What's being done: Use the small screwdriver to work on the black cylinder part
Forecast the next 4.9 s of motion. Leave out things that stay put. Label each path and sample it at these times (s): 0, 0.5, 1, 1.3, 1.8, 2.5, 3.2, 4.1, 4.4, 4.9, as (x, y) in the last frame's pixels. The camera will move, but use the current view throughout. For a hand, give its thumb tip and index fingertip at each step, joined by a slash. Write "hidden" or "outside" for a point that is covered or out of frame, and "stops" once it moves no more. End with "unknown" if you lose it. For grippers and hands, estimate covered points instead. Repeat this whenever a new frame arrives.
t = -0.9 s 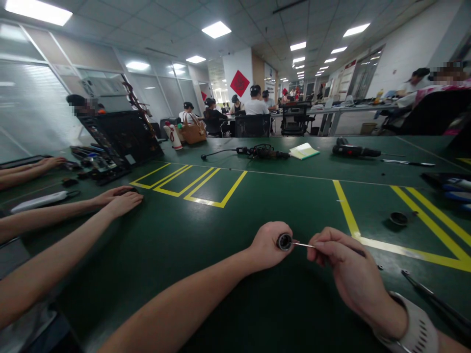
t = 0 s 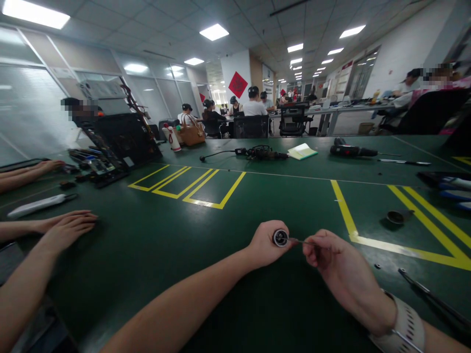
small purple-handled screwdriver: (320, 246) (322, 263) (321, 245) (326, 250) (321, 245) (321, 245) (325, 261) (329, 239) (330, 230) (326, 229)
black hollow cylinder part: (280, 237) (283, 242) (282, 240) (282, 241) (280, 237) (283, 241) (286, 245) (285, 243) (288, 244) (287, 240)
left hand: (297, 244)/(285, 243) (297, 249)/(289, 246) (295, 245)/(286, 244) (295, 246)/(287, 245) (295, 241)/(285, 242) (297, 247)/(287, 245) (299, 252)/(291, 249) (308, 265)/(293, 249) (304, 250)/(298, 249) (326, 300)/(305, 271)
right hand: (311, 238)/(314, 245) (304, 256)/(308, 271) (313, 240)/(316, 248) (309, 244)/(311, 253) (312, 237)/(314, 244) (313, 240)/(315, 248) (308, 254)/(312, 269) (321, 235)/(328, 241) (333, 225)/(342, 231) (327, 225)/(333, 227)

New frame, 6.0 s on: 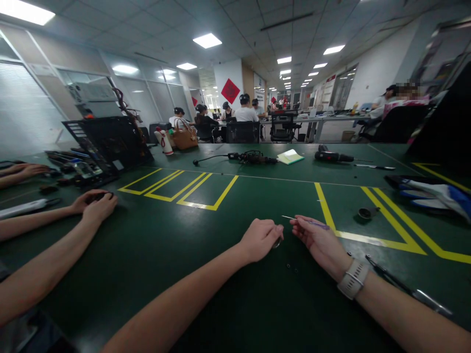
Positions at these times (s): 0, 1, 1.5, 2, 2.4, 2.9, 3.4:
small purple-handled screwdriver: (308, 222) (314, 259) (322, 264) (322, 262) (319, 267) (326, 267) (370, 239)
black hollow cylinder part: (277, 240) (282, 248) (282, 251) (276, 245) (282, 259) (291, 262) (287, 251)
left hand: (281, 226)/(281, 241) (282, 257)/(289, 248) (282, 261)/(290, 252) (281, 255)/(287, 240) (288, 268)/(297, 253) (299, 271)/(297, 267) (300, 271)/(300, 265)
right hand: (295, 220)/(299, 217) (299, 255)/(293, 259) (305, 257)/(304, 268) (307, 254)/(308, 269) (303, 261)/(305, 275) (308, 258)/(311, 274) (344, 231)/(338, 238)

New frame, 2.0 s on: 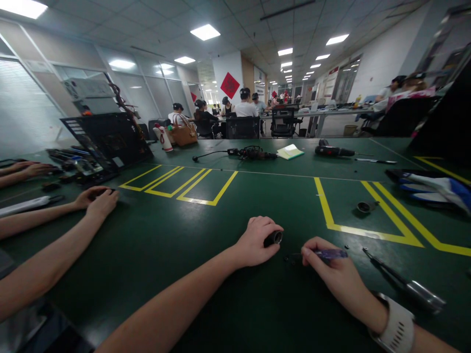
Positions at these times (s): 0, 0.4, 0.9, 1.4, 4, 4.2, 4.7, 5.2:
small purple-handled screwdriver: (318, 255) (314, 260) (321, 259) (365, 231) (368, 287) (327, 307) (322, 266) (330, 264)
black hollow cylinder part: (274, 238) (279, 252) (288, 254) (284, 245) (308, 261) (275, 233) (266, 229) (269, 236)
left hand: (278, 248)/(284, 234) (284, 261)/(294, 246) (295, 264)/(294, 259) (296, 264)/(296, 258) (309, 273)/(317, 255) (279, 246)/(283, 228) (273, 240)/(271, 221) (271, 245)/(272, 224)
right hand: (303, 247)/(304, 262) (299, 254)/(301, 267) (304, 251)/(306, 267) (339, 224)/(334, 231) (353, 291)/(342, 261) (319, 318)/(311, 309) (305, 258)/(292, 247) (312, 252)/(316, 276)

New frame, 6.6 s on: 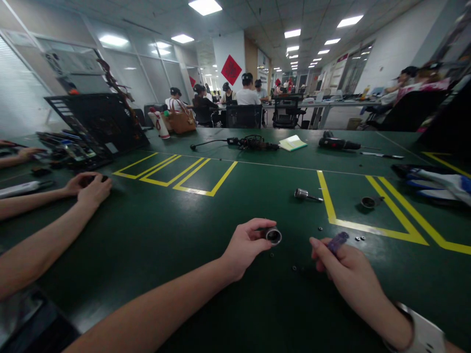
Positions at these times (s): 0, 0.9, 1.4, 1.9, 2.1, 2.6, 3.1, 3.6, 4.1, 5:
small purple-handled screwdriver: (327, 252) (328, 303) (327, 306) (325, 309) (337, 256) (325, 257) (337, 254) (317, 300) (313, 303) (315, 304)
black hollow cylinder part: (272, 235) (281, 253) (281, 258) (279, 257) (273, 247) (270, 243) (273, 244) (279, 251) (276, 253) (276, 254)
left hand: (274, 246)/(277, 225) (287, 264)/(287, 242) (285, 265)/(289, 249) (283, 262)/(286, 248) (277, 250)/(279, 236) (272, 248)/(275, 231) (276, 251)/(277, 233) (282, 259)/(284, 239) (280, 255)/(282, 244) (277, 254)/(284, 247)
right hand: (308, 241)/(313, 261) (317, 296)/(301, 292) unknown

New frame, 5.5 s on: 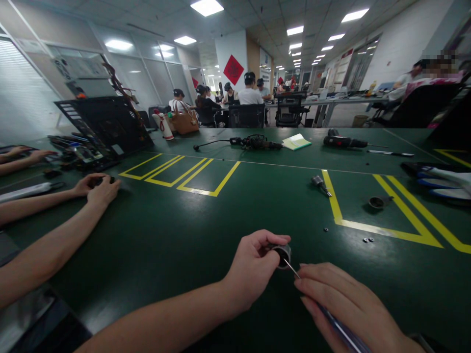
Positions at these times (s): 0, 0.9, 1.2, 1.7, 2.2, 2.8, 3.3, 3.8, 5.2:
small purple-handled screwdriver: (321, 306) (317, 255) (313, 262) (314, 263) (325, 274) (322, 295) (319, 301) (324, 295) (305, 229)
black hollow cylinder part: (281, 255) (269, 241) (266, 235) (265, 236) (267, 237) (275, 244) (278, 250) (274, 241) (277, 213)
left hand: (283, 256)/(290, 248) (271, 239)/(279, 231) (269, 233)/(273, 227) (269, 233)/(273, 224) (270, 237)/(274, 224) (278, 250)/(281, 230) (282, 251)/(285, 236) (282, 244)/(282, 229) (288, 214)/(281, 215)
right hand: (317, 297)/(296, 298) (305, 246)/(300, 257) (297, 258)/(293, 267) (298, 257)/(295, 267) (301, 266)/(302, 283) (310, 290)/(295, 273) (311, 290)/(291, 281) (312, 287)/(295, 275) (296, 225)/(288, 225)

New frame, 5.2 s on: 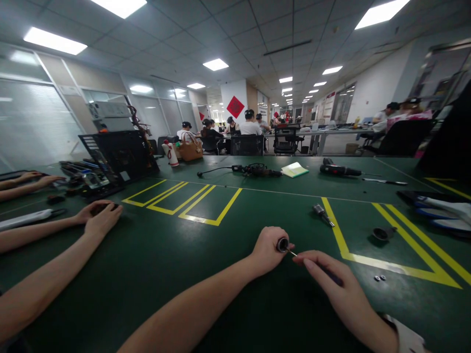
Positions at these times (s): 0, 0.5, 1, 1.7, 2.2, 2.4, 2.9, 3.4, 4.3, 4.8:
right hand: (303, 260)/(295, 260) (302, 262)/(295, 262) (312, 253)/(301, 256) (308, 256)/(299, 258) (313, 253)/(302, 258) (310, 259)/(300, 261) (312, 251)/(304, 256) (312, 257)/(301, 262) (313, 254)/(303, 258) (310, 258)/(298, 258)

